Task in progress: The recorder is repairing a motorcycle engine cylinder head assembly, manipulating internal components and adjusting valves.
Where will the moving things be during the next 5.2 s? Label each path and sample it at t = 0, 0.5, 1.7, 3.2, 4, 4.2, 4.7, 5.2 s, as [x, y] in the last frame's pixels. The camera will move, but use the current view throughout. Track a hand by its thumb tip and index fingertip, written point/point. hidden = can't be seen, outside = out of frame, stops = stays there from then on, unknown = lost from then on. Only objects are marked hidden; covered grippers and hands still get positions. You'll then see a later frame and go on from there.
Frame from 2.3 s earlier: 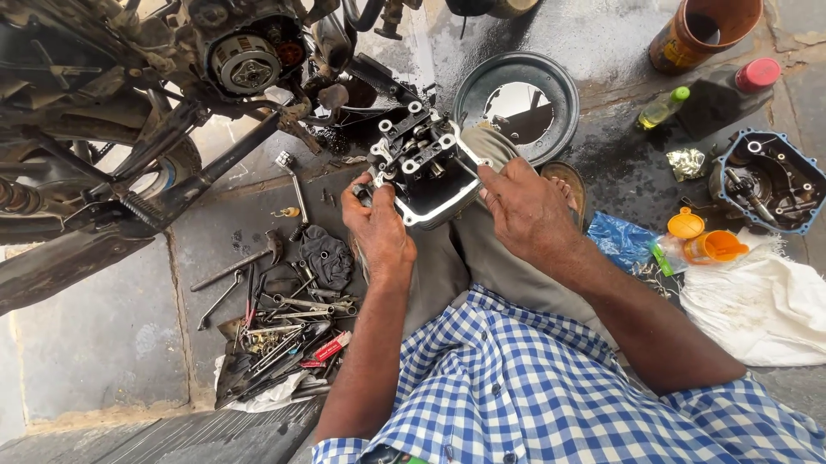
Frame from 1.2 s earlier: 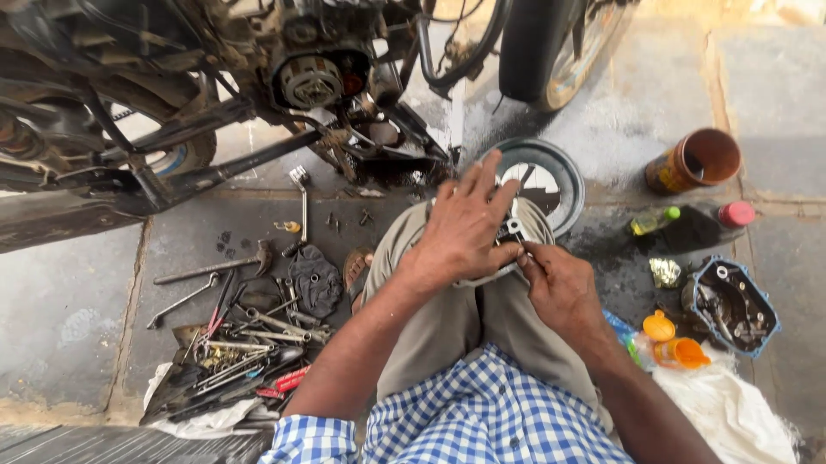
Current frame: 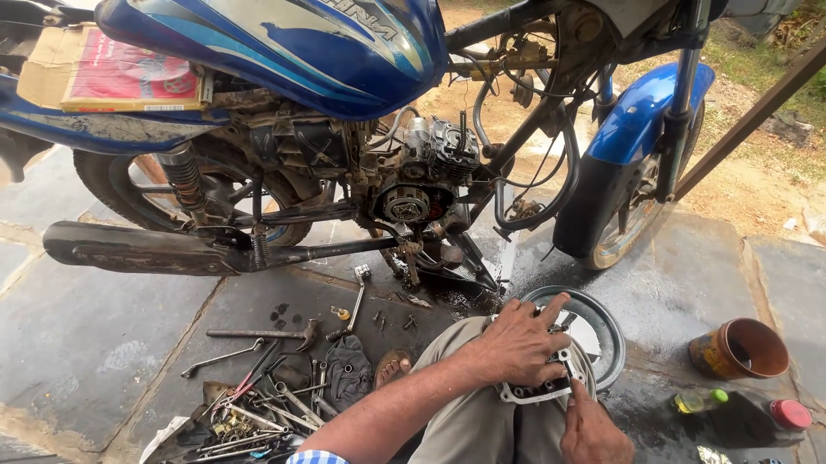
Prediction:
motorcycle cylinder head: [545, 367] [542, 366] [542, 352] [544, 349] [549, 333] stops
thin metal rod tool: [568, 371] [569, 388] [570, 390] [561, 381] [561, 376] stops
left hand: [559, 372]/[553, 347] [553, 373]/[544, 347] [545, 357]/[552, 327] [542, 361]/[557, 317] [547, 360]/[555, 291] stops
right hand: [571, 404]/[576, 381] [579, 401]/[561, 393] [578, 406]/[566, 398] [566, 397]/[561, 395] [570, 399]/[569, 392] [570, 390]/[571, 378] stops

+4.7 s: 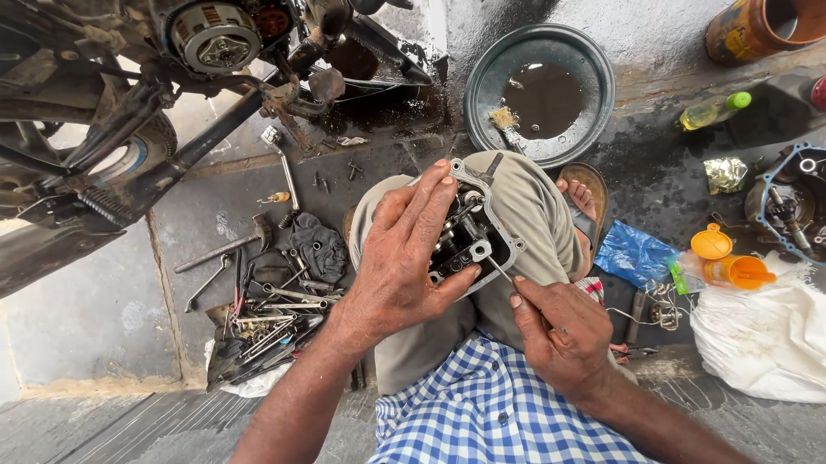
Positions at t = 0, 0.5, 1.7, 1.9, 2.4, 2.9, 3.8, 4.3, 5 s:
motorcycle cylinder head: [467, 232] [465, 234] [449, 253] [454, 254] [455, 253] [460, 256] [451, 252] [450, 250] [449, 246]
thin metal rod tool: [501, 271] [497, 270] [469, 303] [475, 305] [482, 299] [482, 301] [465, 298] stops
left hand: [471, 274]/[449, 182] [471, 272]/[451, 189] [438, 303]/[404, 212] [442, 307]/[412, 213] [451, 309]/[417, 214] [455, 309]/[421, 216] [428, 281]/[409, 203] [425, 269]/[402, 197] [424, 268]/[404, 196]
right hand: [517, 297]/[518, 281] [511, 294]/[512, 281] [484, 331]/[481, 316] [491, 333]/[483, 317] [505, 322]/[489, 313] [500, 316]/[484, 309] [477, 325]/[469, 305] [484, 324]/[479, 322] [477, 325]/[480, 327]

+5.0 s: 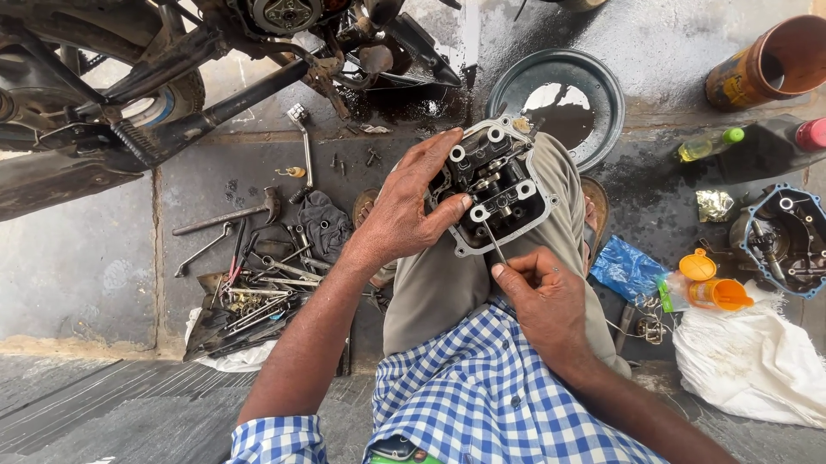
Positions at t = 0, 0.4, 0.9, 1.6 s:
left hand: [463, 205]/[456, 134] [461, 205]/[455, 134] [463, 208]/[457, 136] [440, 219]/[436, 204]

